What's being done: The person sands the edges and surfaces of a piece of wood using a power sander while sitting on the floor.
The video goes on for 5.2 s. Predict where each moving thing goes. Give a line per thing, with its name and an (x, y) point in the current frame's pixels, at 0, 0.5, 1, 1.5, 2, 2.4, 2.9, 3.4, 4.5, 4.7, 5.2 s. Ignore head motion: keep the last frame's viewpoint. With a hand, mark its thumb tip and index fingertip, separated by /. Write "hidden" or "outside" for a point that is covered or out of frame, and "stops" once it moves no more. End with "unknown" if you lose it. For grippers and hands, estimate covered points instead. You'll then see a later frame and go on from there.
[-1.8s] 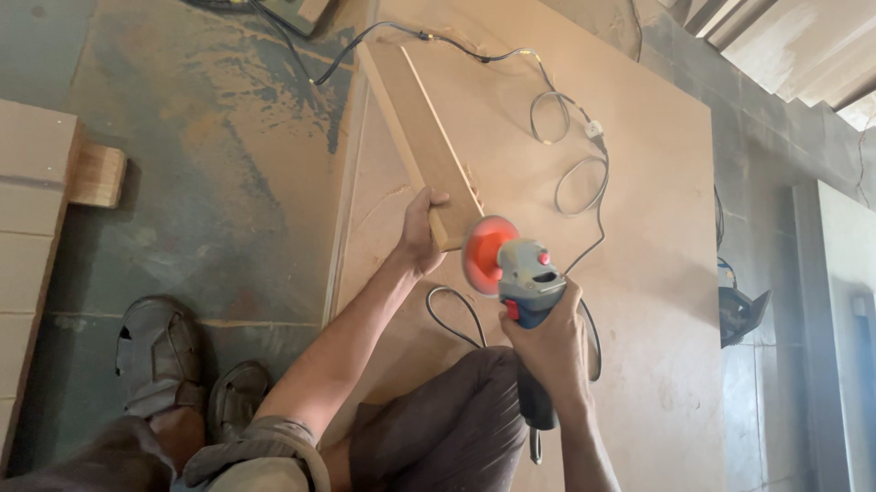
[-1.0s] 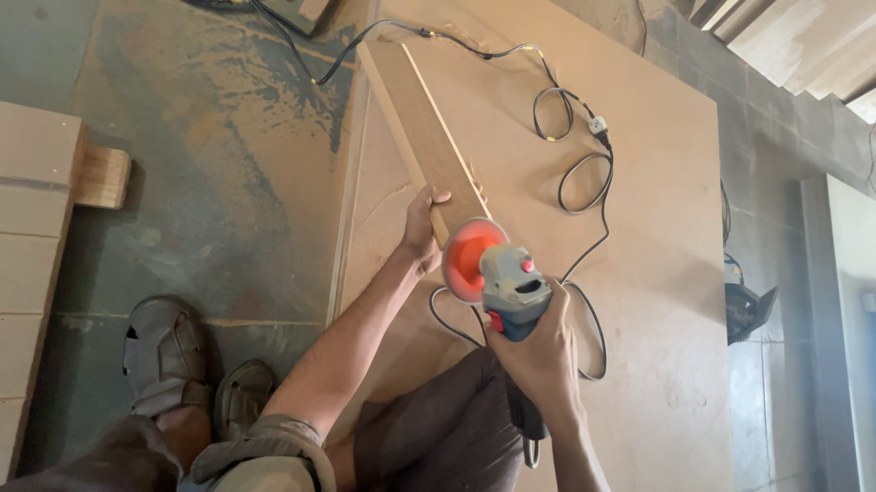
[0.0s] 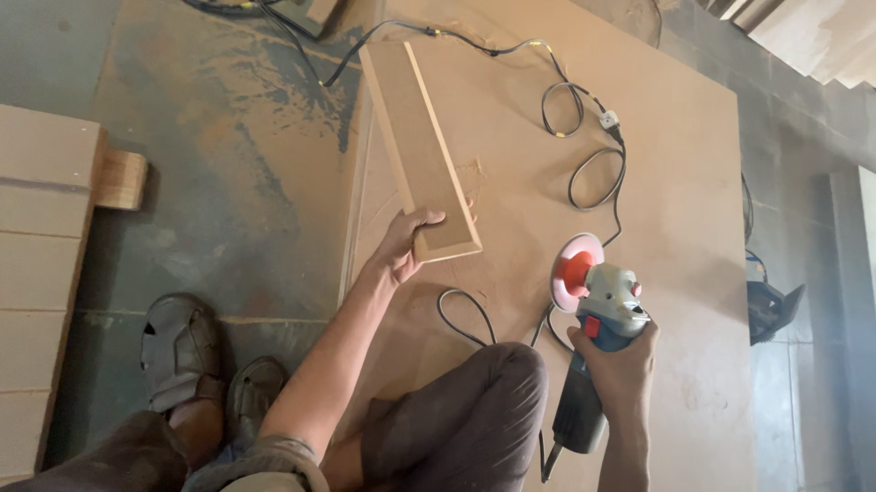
beveled wooden board: (419, 148) (445, 164) (459, 163) (461, 175) (464, 165) (461, 157) (465, 159) (468, 149) (455, 143) (451, 138) (462, 147)
power sander with orange disc: (600, 328) (596, 352) (559, 356) (611, 361) (582, 369) (546, 340) (601, 337) (600, 320) (560, 299) (552, 286) (598, 300)
left hand: (439, 216)/(458, 201) (466, 194)/(489, 201) (493, 185)/(528, 210) (461, 180)/(507, 206) (483, 190)/(506, 195) (490, 181)/(513, 196) (453, 146)/(506, 168) (436, 127)/(508, 143) (434, 127)/(487, 132) (430, 127)/(485, 130) (429, 135)/(499, 151)
right hand: (570, 331)/(634, 314) (560, 355)/(626, 332) (520, 362)/(597, 317) (576, 364)/(643, 348) (543, 376)/(617, 340) (513, 353)/(587, 308) (569, 340)/(640, 315) (564, 327)/(644, 292) (526, 307)/(606, 258) (519, 301)/(597, 252) (567, 306)/(639, 269)

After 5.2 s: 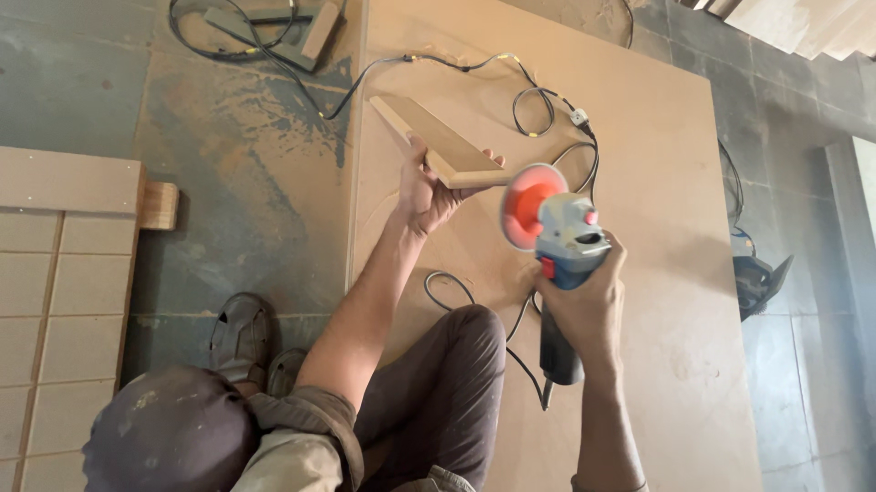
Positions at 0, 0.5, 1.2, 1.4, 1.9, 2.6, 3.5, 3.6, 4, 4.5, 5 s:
beveled wooden board: (437, 142) (430, 146) (429, 151) (430, 153) (431, 158) (436, 153) (444, 157) (440, 155) (436, 160) stops
power sander with orange disc: (565, 262) (505, 265) (542, 283) (527, 287) (551, 284) (537, 273) (557, 277) (539, 278) (547, 288) (565, 307) (504, 297)
left hand: (406, 135)/(471, 142) (405, 146)/(463, 148) (408, 153)/(466, 161) (411, 155)/(468, 164) (410, 162)/(466, 172) (407, 138)/(469, 135) (407, 142)/(476, 150) (409, 141)/(475, 142) (411, 156)/(472, 166) (413, 162)/(468, 177) (417, 169)/(465, 183)
right hand: (538, 270)/(599, 231) (483, 282)/(538, 231) (516, 295)/(570, 253) (501, 300)/(557, 256) (523, 292)/(578, 258) (505, 282)/(575, 238) (523, 290)/(594, 250) (507, 291)/(577, 243) (519, 302)/(579, 260) (533, 313)/(589, 280) (481, 311)/(530, 264)

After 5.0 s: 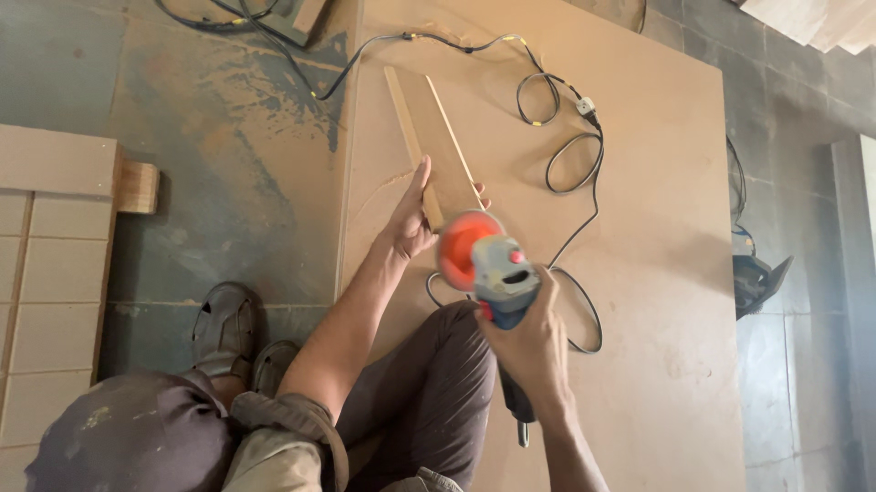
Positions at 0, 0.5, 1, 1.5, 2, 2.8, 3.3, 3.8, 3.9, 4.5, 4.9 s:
beveled wooden board: (434, 148) (425, 141) (453, 116) (485, 118) (472, 116) (472, 119) (471, 127) (470, 122) (471, 123) (448, 127) (447, 126)
power sander with orange disc: (505, 298) (529, 300) (524, 313) (566, 317) (522, 312) (573, 332) (560, 327) (523, 319) (535, 316) (548, 327) (517, 313)
left hand: (420, 157)/(469, 174) (431, 169)/(465, 185) (455, 161)/(488, 166) (481, 151)/(515, 151) (469, 148)/(499, 149) (470, 145)/(499, 143) (474, 145)/(507, 145) (473, 157)/(505, 157) (472, 156)/(505, 156) (457, 149)/(493, 157) (455, 149)/(491, 157)
right hand: (480, 311)/(534, 266) (504, 310)/(555, 269) (499, 322)/(558, 279) (535, 329)/(596, 293) (495, 327)/(557, 281) (547, 329)/(593, 309) (531, 335)/(584, 295) (500, 342)/(561, 285) (513, 333)/(571, 283) (515, 337)/(583, 299) (492, 332)/(563, 282)

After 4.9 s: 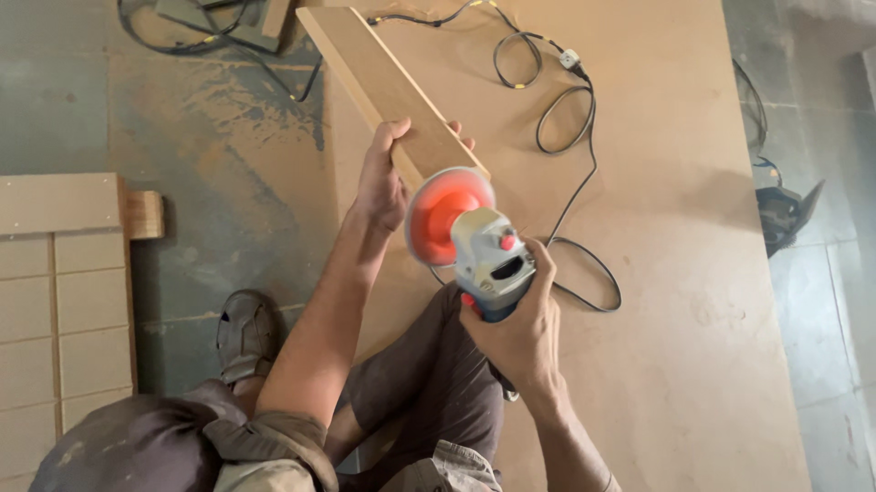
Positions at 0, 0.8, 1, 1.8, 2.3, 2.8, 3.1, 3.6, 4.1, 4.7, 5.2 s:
beveled wooden board: (391, 98) (428, 99) (430, 99) (406, 123) (409, 125) (382, 101) (412, 103) (381, 161) (340, 144) (373, 166) (386, 161)
power sander with orange disc: (489, 279) (611, 307) (599, 303) (511, 263) (554, 259) (496, 268) (574, 282) (587, 285) (563, 279) (485, 249) (461, 234)
left hand: (402, 120)/(445, 123) (437, 119)/(482, 123) (434, 112)/(481, 114) (417, 122)/(466, 128) (416, 127)/(451, 130) (411, 132)/(450, 134) (418, 148)/(459, 152) (341, 156)/(369, 169) (275, 160)/(268, 144) (255, 140)/(266, 168) (253, 155)/(280, 164)
right hand: (467, 301)/(531, 240) (679, 296)/(610, 277) (598, 293)/(598, 273) (479, 277)/(551, 223) (521, 269)/(587, 233) (468, 287)/(528, 232) (541, 284)/(604, 256) (557, 285)/(617, 264) (534, 284)/(595, 253) (457, 264)/(507, 216) (434, 253)/(480, 194)

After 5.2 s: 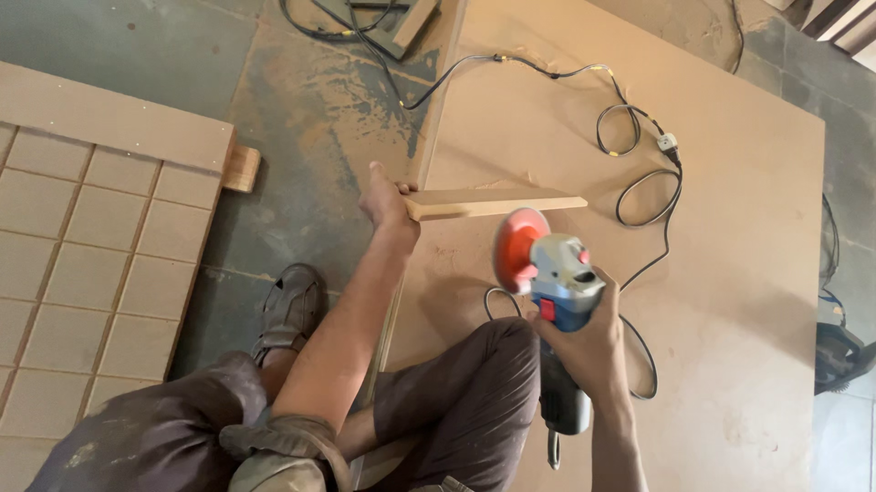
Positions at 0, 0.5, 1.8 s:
power sander with orange disc: (561, 303) (507, 260) (529, 258)
left hand: (373, 166)/(392, 180) (379, 179)/(385, 187) (363, 182)/(367, 187)
right hand: (531, 314)/(589, 269) (489, 280)/(528, 214) (511, 273)/(550, 222)

